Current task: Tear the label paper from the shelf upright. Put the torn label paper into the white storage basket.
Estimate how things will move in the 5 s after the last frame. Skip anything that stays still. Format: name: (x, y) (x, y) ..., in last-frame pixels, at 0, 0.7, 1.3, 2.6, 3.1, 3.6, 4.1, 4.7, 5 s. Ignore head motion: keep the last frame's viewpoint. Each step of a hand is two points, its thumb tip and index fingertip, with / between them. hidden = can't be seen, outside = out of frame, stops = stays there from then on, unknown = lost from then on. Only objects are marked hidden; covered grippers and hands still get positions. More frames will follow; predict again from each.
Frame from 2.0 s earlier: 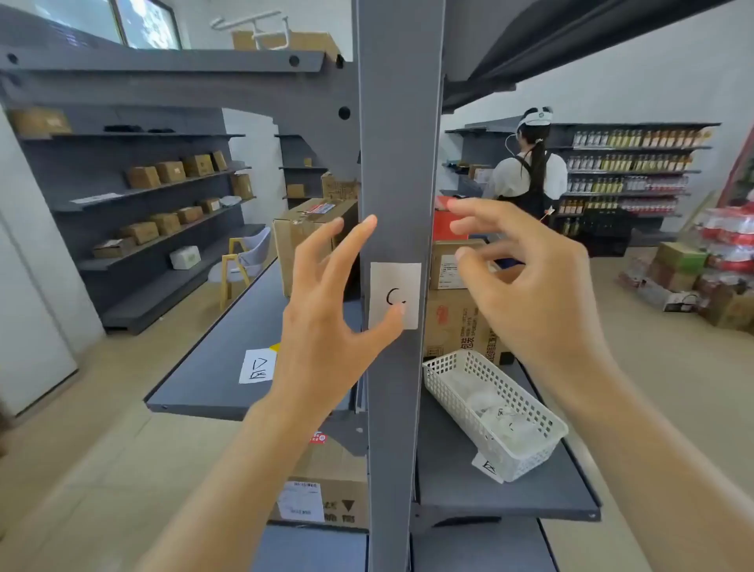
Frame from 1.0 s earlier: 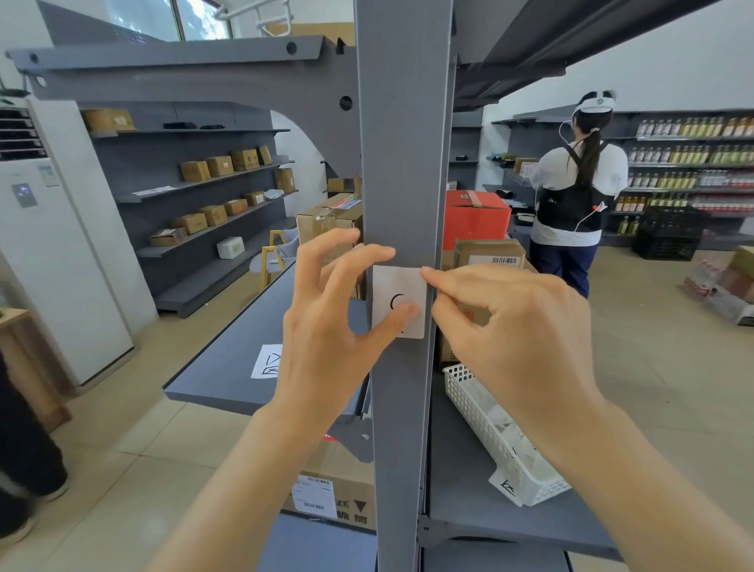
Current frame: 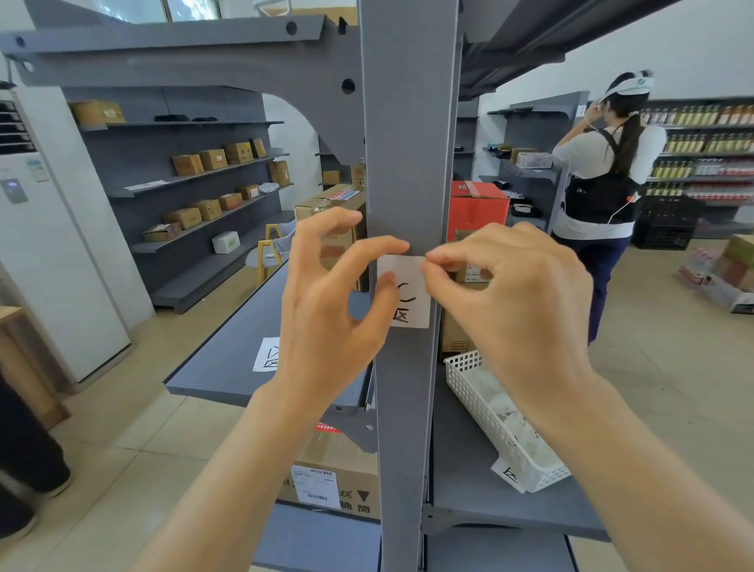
white label marked C区: (404, 291) (402, 302) (403, 306) (427, 305) (433, 308) (512, 308) (588, 347) (537, 434) (534, 420)
left hand: (387, 270)/(391, 247) (390, 272)/(387, 268) (396, 285)/(383, 251) (400, 313)/(406, 274) (431, 325)/(421, 276) (501, 296)/(517, 296) (583, 330)/(581, 331) (535, 416)/(531, 413) (527, 378)/(535, 365)
right hand: (438, 258)/(433, 260) (418, 282)/(426, 263) (432, 285)/(436, 268) (437, 294)/(435, 261) (444, 313)/(440, 272) (512, 287)/(508, 297) (592, 328)/(582, 334) (537, 416)/(535, 416) (552, 374)/(537, 372)

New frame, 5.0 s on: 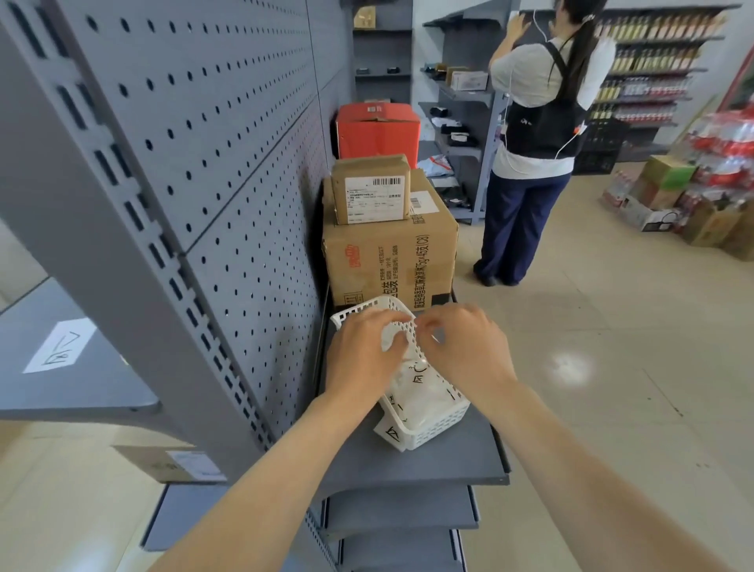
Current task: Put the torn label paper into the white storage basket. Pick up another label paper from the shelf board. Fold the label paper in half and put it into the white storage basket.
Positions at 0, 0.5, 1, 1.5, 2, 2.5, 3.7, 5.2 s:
white label marked D区: (61, 344) (61, 344) (61, 344) (61, 344) (43, 367) outside outside outside
left hand: (401, 332)/(411, 317) (290, 301)/(308, 237) outside (31, 339)/(48, 305) (40, 368)/(40, 335) outside outside outside
right hand: (427, 326)/(414, 323) (337, 249)/(350, 159) outside (85, 330)/(93, 320) (48, 359)/(61, 352) outside outside outside

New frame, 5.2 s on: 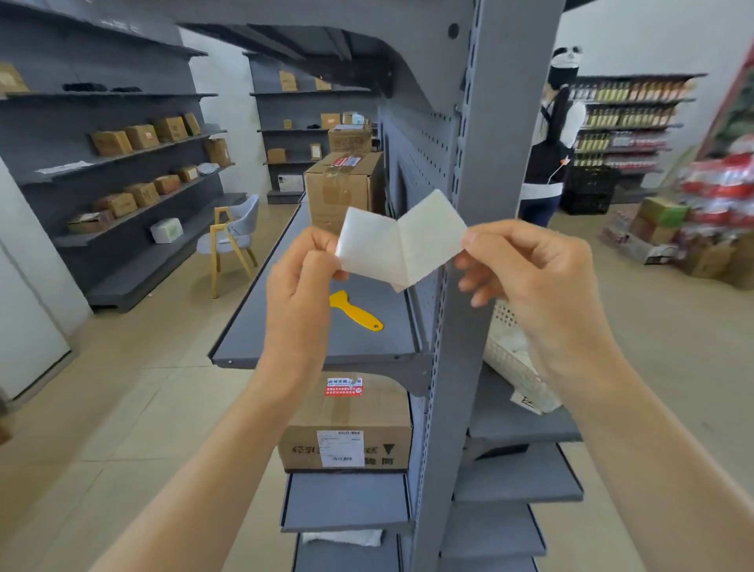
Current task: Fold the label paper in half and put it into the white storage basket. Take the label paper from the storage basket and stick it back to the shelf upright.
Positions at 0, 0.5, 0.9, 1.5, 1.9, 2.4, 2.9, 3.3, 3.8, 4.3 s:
white label marked D区: (431, 236) (747, 212) (638, 265) (583, 293) (598, 280) (634, 249) (527, 235) (483, 252) stops
translucent label backing paper: (370, 246) (586, 296) (568, 319) (546, 331) hidden hidden hidden hidden hidden hidden
left hand: (329, 261)/(345, 271) (557, 281)/(569, 294) (555, 303)/(561, 315) (549, 318)/(552, 324) (582, 290)/(584, 275) (618, 247)/(636, 235) (503, 222)/(480, 166) (465, 236)/(427, 209) (471, 229)/(441, 203) (472, 213)/(446, 180)
right hand: (469, 231)/(453, 238) outside (671, 258)/(667, 262) (609, 287)/(601, 291) (627, 273)/(617, 275) (660, 228)/(667, 211) (561, 221)/(541, 227) (498, 238)/(500, 246) (495, 233)/(518, 236) (494, 206)/(531, 224)

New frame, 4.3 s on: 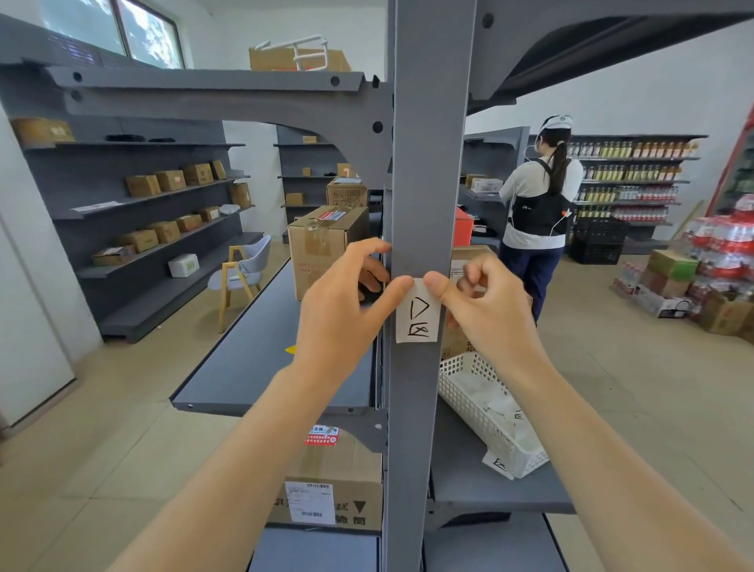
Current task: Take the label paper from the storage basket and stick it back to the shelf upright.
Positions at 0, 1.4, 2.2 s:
left hand: (407, 278)/(385, 246) (409, 322)/(372, 264) (407, 308)/(370, 256)
right hand: (431, 271)/(468, 289) (415, 314)/(458, 319) (425, 293)/(455, 309)

